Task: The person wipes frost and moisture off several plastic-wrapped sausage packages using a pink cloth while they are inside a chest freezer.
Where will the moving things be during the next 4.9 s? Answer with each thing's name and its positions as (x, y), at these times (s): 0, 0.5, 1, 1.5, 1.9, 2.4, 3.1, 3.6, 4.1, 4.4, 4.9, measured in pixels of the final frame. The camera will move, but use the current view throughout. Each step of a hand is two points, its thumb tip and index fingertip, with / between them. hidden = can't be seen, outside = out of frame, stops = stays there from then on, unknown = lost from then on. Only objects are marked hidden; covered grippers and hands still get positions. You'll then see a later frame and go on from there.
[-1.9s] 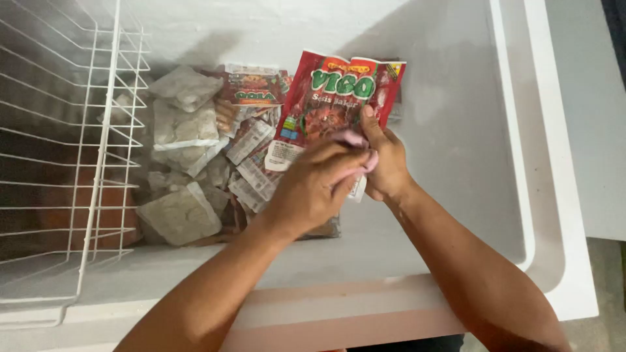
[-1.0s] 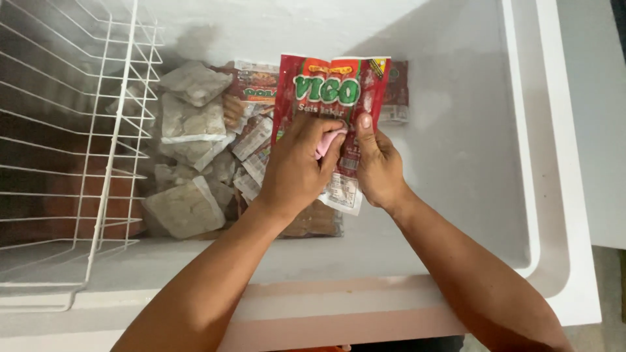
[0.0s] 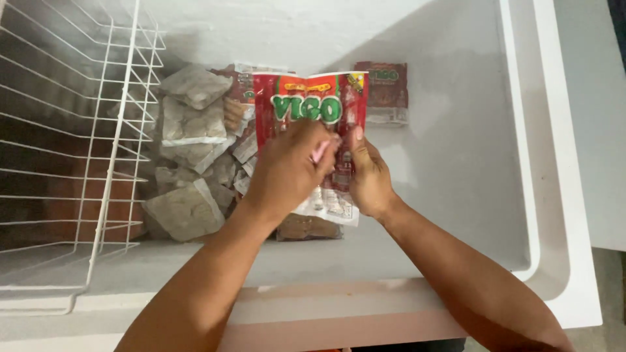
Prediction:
pink cloth: (321, 151) (324, 137) (328, 124) (316, 112) (337, 124) (301, 198) (304, 157) (301, 150) (314, 147) (325, 142) (324, 147)
red Vigo sausage package: (311, 145) (361, 114) (351, 127) (352, 129) (353, 128) (340, 136) (337, 97) (390, 72) (376, 86) (381, 86) (377, 89)
left hand: (337, 146)/(324, 143) (284, 122)/(287, 139) (334, 153)/(337, 136) (317, 141)/(321, 130) (326, 152)/(329, 137) (306, 132)/(313, 140) (294, 125)/(287, 136) (296, 132)/(295, 124) (316, 150)/(317, 126) (325, 152)/(323, 116) (324, 156)/(325, 123)
right hand: (361, 129)/(329, 128) (420, 101)/(388, 101) (400, 111)/(370, 110) (396, 113)/(371, 113) (395, 114)/(377, 117) (389, 108)/(354, 118) (376, 110)/(357, 117) (410, 93)/(396, 98) (396, 108)/(388, 115) (397, 109)/(388, 114) (388, 116)/(384, 118)

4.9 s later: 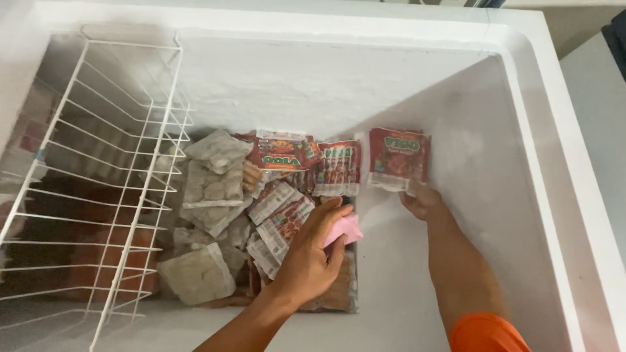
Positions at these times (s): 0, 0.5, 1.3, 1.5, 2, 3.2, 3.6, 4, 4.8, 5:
pink cloth: (344, 230) (345, 228) (331, 205) (332, 204) (331, 207) hidden hidden hidden (278, 192) (275, 168)
red Vigo sausage package: hidden hidden (328, 284) (328, 283) (328, 286) (312, 191) (303, 183) (307, 192) (335, 186) (334, 195)
left hand: (344, 238)/(345, 207) (343, 238)/(347, 205) (325, 224)/(333, 193) (324, 224)/(333, 193) (324, 224)/(331, 193) (305, 190)/(328, 202) (319, 199)/(318, 188) (314, 196)/(310, 185) (307, 186)/(299, 181) (287, 182)/(271, 158)
right hand: (410, 179)/(406, 180) (406, 179)/(410, 177) (336, 265)/(330, 254) (338, 271)/(332, 254) (338, 281)/(353, 278) (333, 231)/(338, 225) (348, 265)/(365, 187) (391, 173)/(393, 169) (374, 188)/(366, 211) (368, 196)/(359, 220)

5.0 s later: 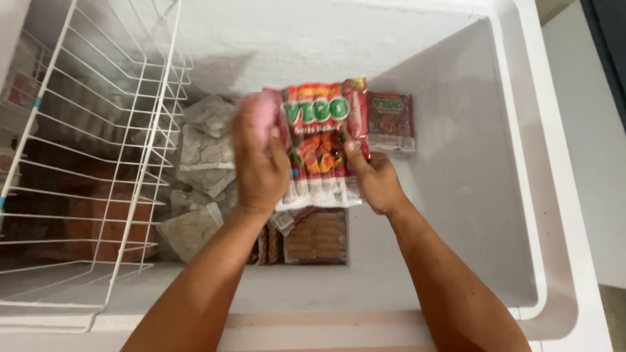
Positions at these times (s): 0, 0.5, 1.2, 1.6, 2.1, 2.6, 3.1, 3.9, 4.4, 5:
pink cloth: (262, 112) (283, 114) (264, 121) (338, 164) (302, 168) (301, 160) (348, 128) (368, 124) (356, 119) (363, 149)
red Vigo sausage package: (319, 144) (299, 163) (307, 143) (344, 125) (318, 130) (310, 134) (300, 121) (313, 125) (311, 143) (318, 141)
left hand: (274, 127)/(257, 102) (289, 136)/(295, 103) (259, 130)/(253, 101) (329, 171)/(342, 143) (287, 133)/(290, 121) (288, 125)/(302, 144) (301, 142)/(305, 130) (313, 144)/(316, 138) (295, 135)/(303, 138) (278, 130)/(290, 127)
right hand: (351, 144)/(343, 170) (315, 170)/(315, 177) (326, 150)/(331, 172) (363, 133)/(351, 143) (352, 137)/(346, 156) (307, 174)/(323, 159) (352, 151)/(364, 137) (381, 130)/(376, 121) (334, 154)/(334, 151) (358, 136)/(353, 132)

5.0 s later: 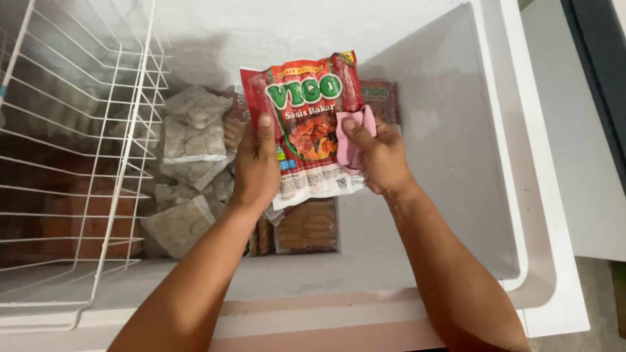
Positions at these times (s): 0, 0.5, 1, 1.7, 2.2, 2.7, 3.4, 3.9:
pink cloth: (354, 137) (295, 172) (354, 118) (325, 137) (364, 124) (320, 127) (323, 134) (369, 126)
red Vigo sausage package: (308, 129) (280, 110) (297, 126) (312, 130) (330, 148) (326, 157) (319, 132) (328, 127)
left hand: (266, 118)/(278, 115) (275, 129)/(303, 127) (293, 148)/(307, 135) (296, 133)/(305, 138) (322, 154)/(318, 158) (310, 153)/(309, 157) (293, 133)/(297, 140) (299, 134)/(306, 133)
right hand: (349, 123)/(343, 119) (297, 165)/(293, 150) (370, 121)/(369, 106) (318, 143)/(323, 126) (358, 115)/(356, 108) (316, 149)/(313, 142) (315, 149)/(313, 146) (362, 118)/(361, 123)

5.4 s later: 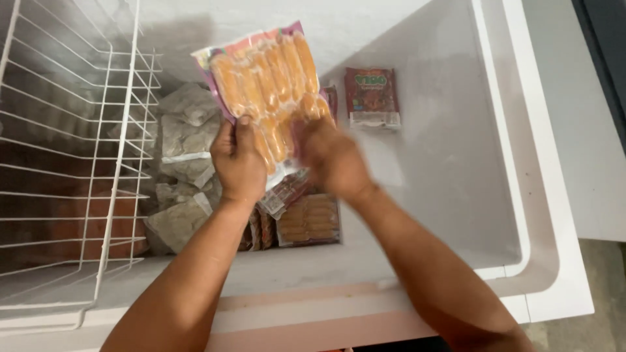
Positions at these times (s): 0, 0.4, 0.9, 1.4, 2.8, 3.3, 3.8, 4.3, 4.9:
pink cloth: (301, 137) (280, 172) (294, 176) hidden (268, 156) (293, 128) (327, 162) (251, 148) (264, 162)
red Vigo sausage package: (267, 102) (273, 95) (280, 98) (300, 103) (313, 108) (336, 103) (322, 99) (262, 137) (277, 140)
left hand: (247, 118)/(259, 120) (246, 114)/(258, 121) (256, 117)/(265, 118) (251, 115)/(263, 108) (321, 173)/(326, 155) (292, 137)/(308, 107) (339, 172)/(342, 129) (212, 109)/(198, 76) (253, 122)/(256, 122)
right hand: (302, 159)/(306, 153) (286, 172)/(274, 166) (293, 166)/(279, 150) (355, 106)/(329, 101) (331, 113)/(316, 128) (361, 106)/(339, 100) (351, 102)/(324, 102) (272, 165)/(273, 161) (294, 161)/(296, 146)

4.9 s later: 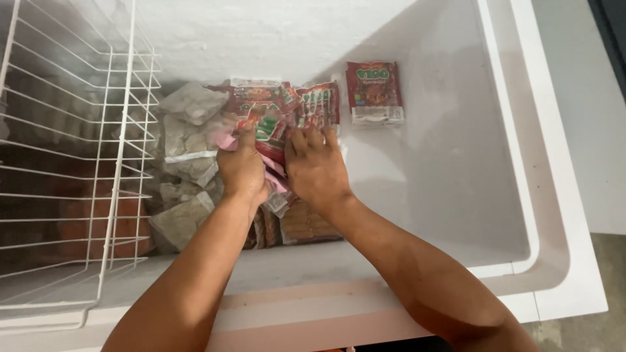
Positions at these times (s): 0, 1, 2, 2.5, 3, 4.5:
pink cloth: (262, 164) (286, 135) (269, 192) (274, 131) (287, 129) (277, 127)
red Vigo sausage package: (274, 142) (274, 133) (297, 94) (353, 86) (355, 92) (376, 94)
left hand: (250, 125)/(253, 125) (305, 140)/(287, 104) (276, 117)/(283, 127) (274, 145)/(266, 119) (287, 142)/(289, 123) (268, 135)/(267, 116)
right hand: (291, 162)/(293, 147) (313, 131)/(292, 136) (335, 113)/(318, 111) (371, 105)/(362, 109) (378, 108)/(371, 111) (372, 124)/(384, 136)

